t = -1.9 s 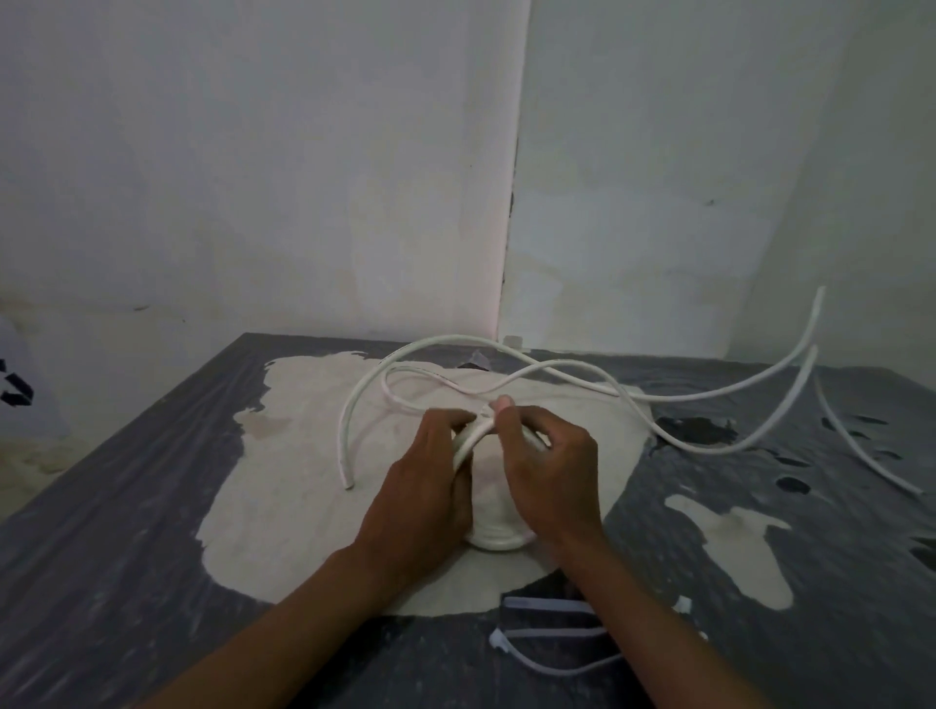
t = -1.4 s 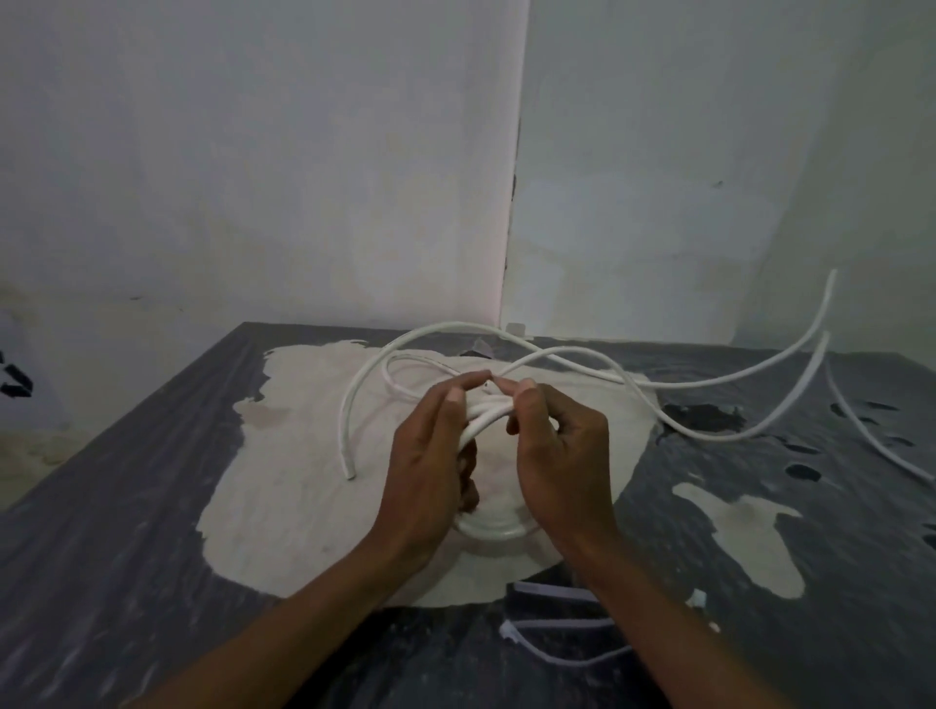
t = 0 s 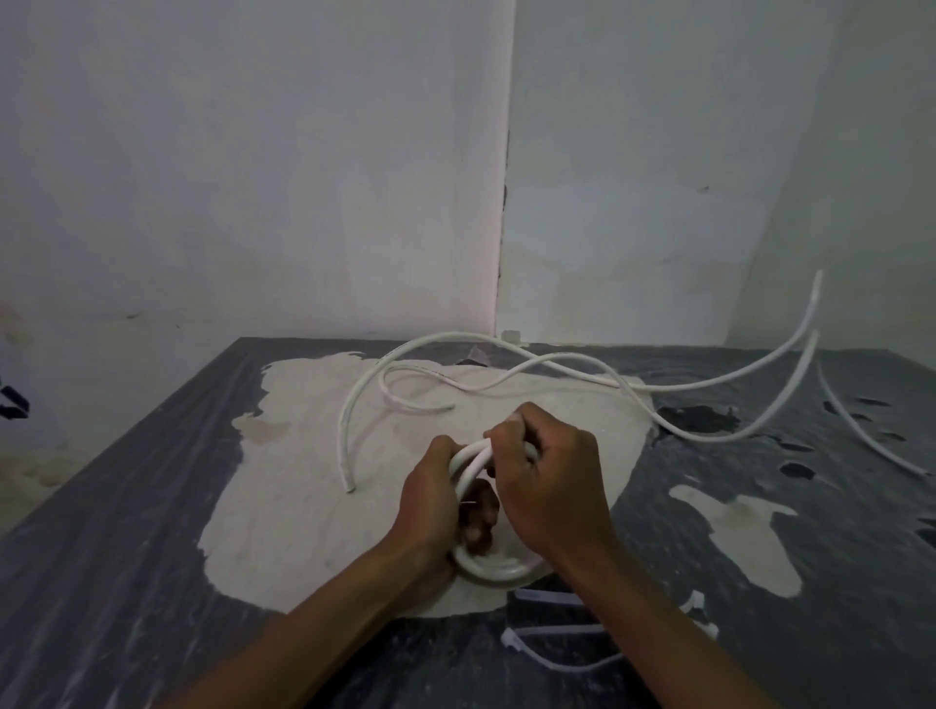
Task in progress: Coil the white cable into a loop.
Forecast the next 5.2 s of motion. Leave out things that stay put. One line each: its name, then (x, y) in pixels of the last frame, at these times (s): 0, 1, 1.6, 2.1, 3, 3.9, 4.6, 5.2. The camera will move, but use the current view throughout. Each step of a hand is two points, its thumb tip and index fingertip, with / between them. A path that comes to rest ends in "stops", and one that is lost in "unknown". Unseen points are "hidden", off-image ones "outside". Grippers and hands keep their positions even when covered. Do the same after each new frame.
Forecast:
coiled white cable: (499, 509) (502, 508) (496, 506) (510, 500) (514, 492) (491, 491) stops
left hand: (458, 441)/(504, 485) (480, 455)/(473, 498) (455, 441)/(477, 494) (480, 429)/(504, 459) (528, 465)/(509, 401) (498, 454)/(466, 450) (489, 447)/(472, 453) (488, 460)/(485, 452)
right hand: (508, 416)/(498, 450) (516, 410)/(521, 447) (499, 416)/(494, 474) (513, 410)/(508, 464) (530, 415)/(512, 437) (513, 419)/(498, 453) (511, 400)/(498, 456) (509, 406)/(504, 456)

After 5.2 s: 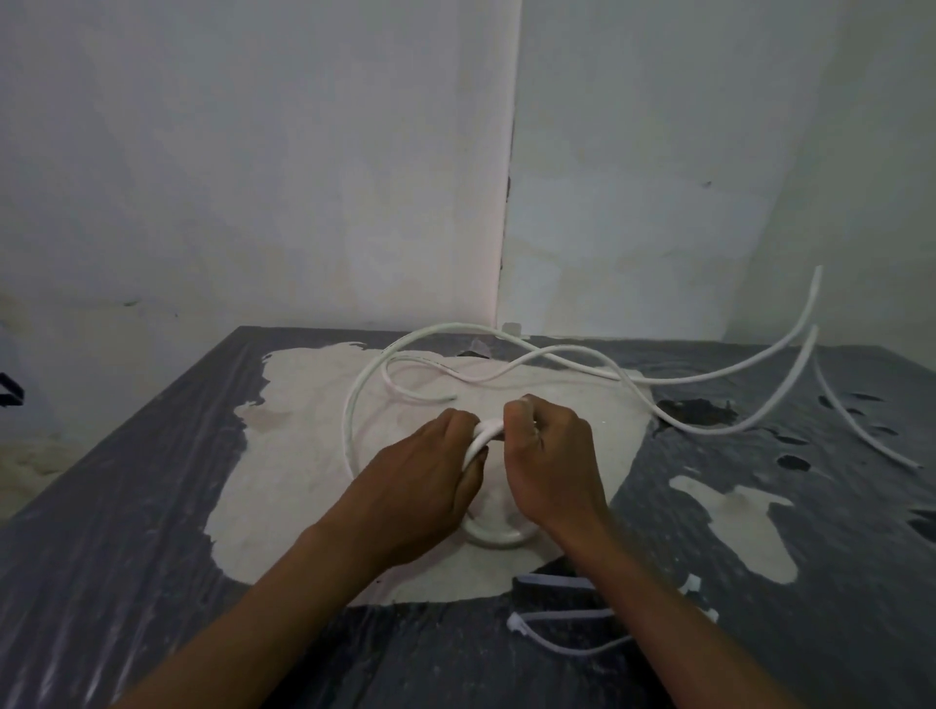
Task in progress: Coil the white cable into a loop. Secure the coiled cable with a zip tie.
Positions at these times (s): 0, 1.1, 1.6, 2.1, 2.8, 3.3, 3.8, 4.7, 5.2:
coiled white cable: (502, 481) (511, 477) (498, 479) (505, 481) (508, 480) (504, 482) (472, 470) (468, 463) (468, 462)
white zip tie: (589, 585) (589, 585) (589, 585) (589, 585) (589, 585) (624, 602) (544, 385) (534, 423) (551, 405)
left hand: (493, 449)/(490, 441) (483, 422)/(517, 441) (467, 398)/(488, 439) (463, 409)/(484, 446) (457, 413)/(477, 449) (453, 416)/(471, 443) (426, 416)/(445, 432) (415, 410)/(437, 431) (414, 411)/(436, 431)
right hand: (514, 396)/(510, 445) (538, 399)/(527, 434) (525, 402)/(518, 440) (524, 405)/(514, 445) (529, 382)/(521, 411) (585, 598)/(583, 578) (534, 396)/(534, 396) (525, 404)/(511, 381) (546, 385)/(518, 372)

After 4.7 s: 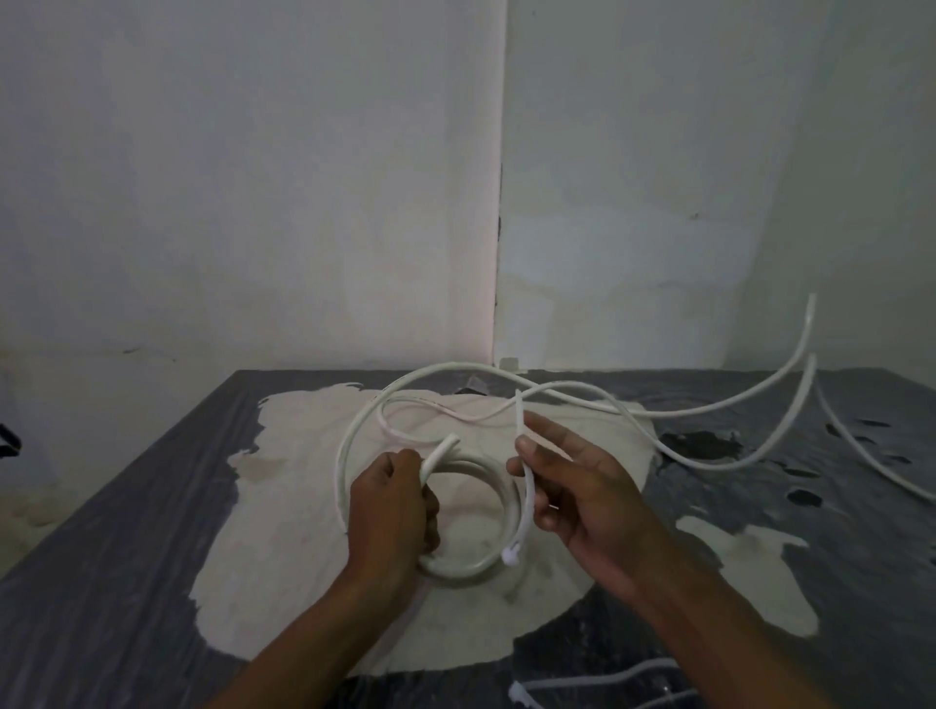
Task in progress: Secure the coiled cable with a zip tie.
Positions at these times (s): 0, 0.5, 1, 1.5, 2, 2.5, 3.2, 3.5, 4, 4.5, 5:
coiled white cable: (465, 512) (465, 511) (476, 526) (496, 551) (504, 569) (514, 573) (518, 573) (522, 577) (518, 569) (524, 571) (529, 570)
white zip tie: (526, 475) (542, 456) (560, 435) (562, 449) (546, 503) (559, 531) (528, 527) (524, 520) (526, 528) (524, 531) (524, 539)
left hand: (409, 457)/(432, 480) (409, 458)/(431, 479) (428, 457)/(443, 484) (463, 462)/(468, 502) (477, 469)/(471, 505) (490, 470)/(465, 533) (483, 469)/(471, 537) (493, 480)/(476, 533) (475, 468)/(482, 521) (492, 469)/(482, 512) (497, 470)/(487, 512)
right hand: (519, 451)/(506, 425) (540, 430)/(512, 417) (559, 414)/(523, 396) (557, 425)/(531, 434) (540, 493)/(530, 513) (545, 516)/(544, 539) (545, 535)/(502, 530) (531, 497)/(520, 473) (510, 485)/(505, 465) stops

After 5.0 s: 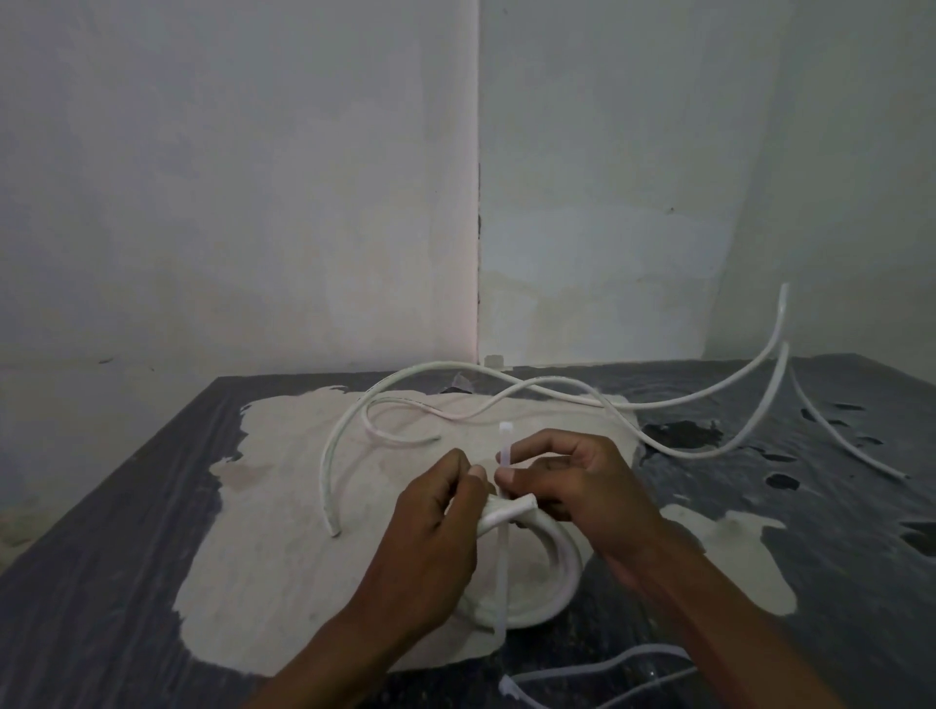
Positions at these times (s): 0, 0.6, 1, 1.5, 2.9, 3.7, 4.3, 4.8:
coiled white cable: (515, 564) (512, 563) (504, 561) (510, 569) (461, 529) (462, 543) (464, 548) (469, 549)
white zip tie: (503, 532) (496, 535) (485, 538) (505, 541) (441, 523) (452, 538) (454, 535) (486, 508)
left hand: (481, 466)/(471, 509) (479, 466)/(472, 510) (470, 466)/(466, 504) (478, 469)/(506, 502) (426, 452)/(450, 475) (442, 458)/(458, 495) (442, 457)/(461, 493) (462, 464)/(467, 502)
right hand: (498, 476)/(495, 465) (499, 471)/(499, 469) (498, 464)/(489, 456) (495, 461)/(485, 457) (484, 458)/(447, 456) (474, 467)/(484, 447) (455, 577)/(451, 554) (492, 514)/(499, 517)

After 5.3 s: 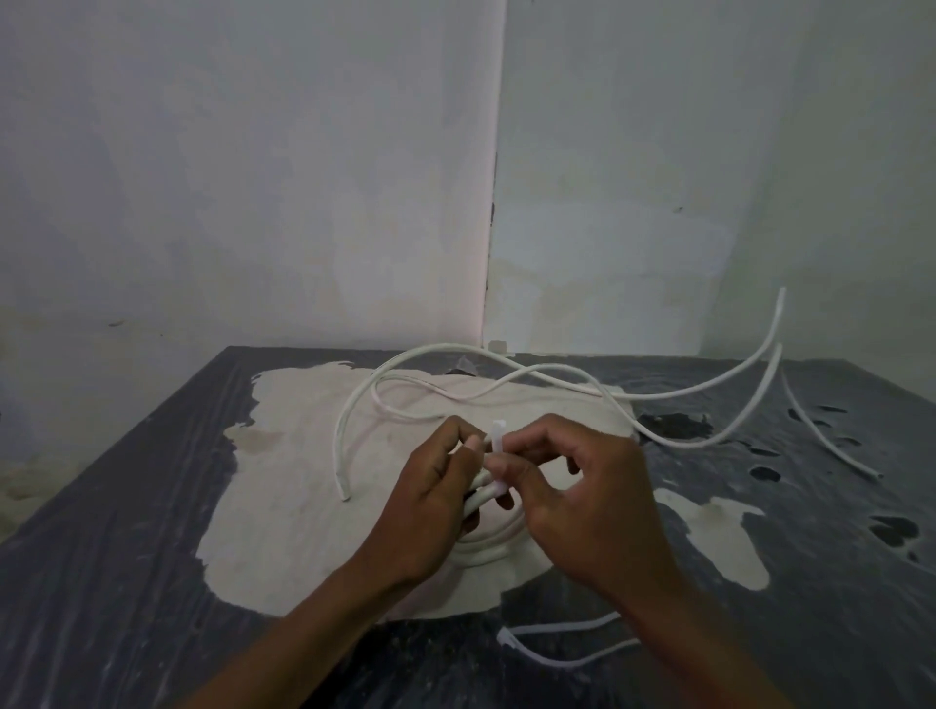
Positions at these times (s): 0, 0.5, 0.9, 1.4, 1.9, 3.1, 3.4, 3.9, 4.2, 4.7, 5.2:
coiled white cable: (483, 512) (488, 513) (494, 513) (490, 513) (484, 514) (486, 514) (487, 513) (487, 514) (498, 515) (504, 513) (496, 509)
white zip tie: (496, 462) (501, 461) (508, 461) (503, 458) (495, 455) (485, 450) (487, 450) (491, 457) (505, 460) (507, 462) (486, 482)
left hand: (482, 436)/(491, 467) (482, 436)/(504, 437) (489, 440)/(512, 441) (480, 440)/(505, 428) (475, 438)/(495, 434) (469, 432)/(486, 434) (471, 434)/(490, 434) (473, 439)/(494, 440) (485, 443)/(505, 456) (487, 444)/(504, 458) (467, 438)/(490, 461)
right hand: (488, 454)/(494, 448) (504, 448)/(491, 457) (507, 450)/(496, 459) (503, 443)/(489, 454) (492, 435)/(505, 411) (478, 439)/(492, 424) (480, 437)/(494, 423) (481, 430)/(480, 410) (499, 426)/(485, 424) (490, 424)/(484, 428) (491, 486)/(492, 494)

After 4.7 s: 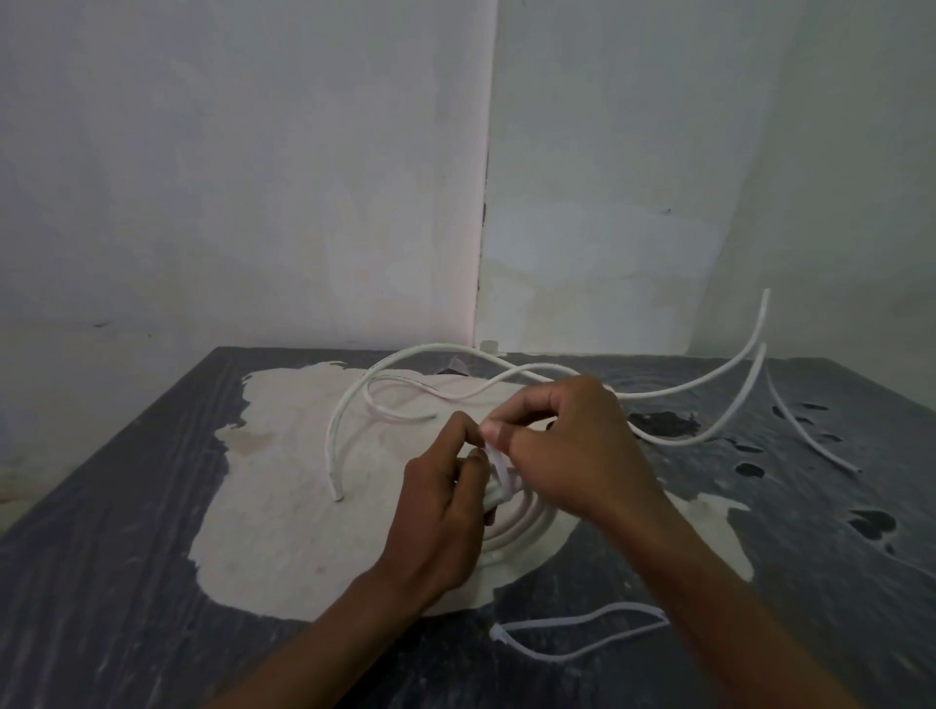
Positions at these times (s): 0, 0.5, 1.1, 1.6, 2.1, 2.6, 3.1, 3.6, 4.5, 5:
coiled white cable: (497, 512) (489, 507) (503, 520) (503, 522) (467, 500) (465, 509) (480, 518) (493, 519) (496, 524) (467, 509)
white zip tie: (500, 460) (479, 481) (491, 497) (491, 503) (486, 466) (473, 488) (484, 461) (496, 509) (503, 489) (475, 470)
left hand: (480, 443)/(497, 457) (460, 437)/(483, 459) (468, 459)/(484, 478) (469, 459)/(486, 479) (440, 420)/(459, 448) (435, 426)/(461, 436) (455, 437)/(469, 428) (458, 440)/(476, 429) (460, 436)/(478, 433) (428, 424)/(442, 426)
right hand: (483, 423)/(477, 427) (485, 485)/(485, 493) (483, 498)/(482, 536) (487, 516)/(477, 553) (491, 465)/(484, 513) (475, 493)/(473, 549) (487, 441)/(486, 469) (494, 515)/(500, 580) (506, 472)/(513, 504) (478, 446)/(452, 455)

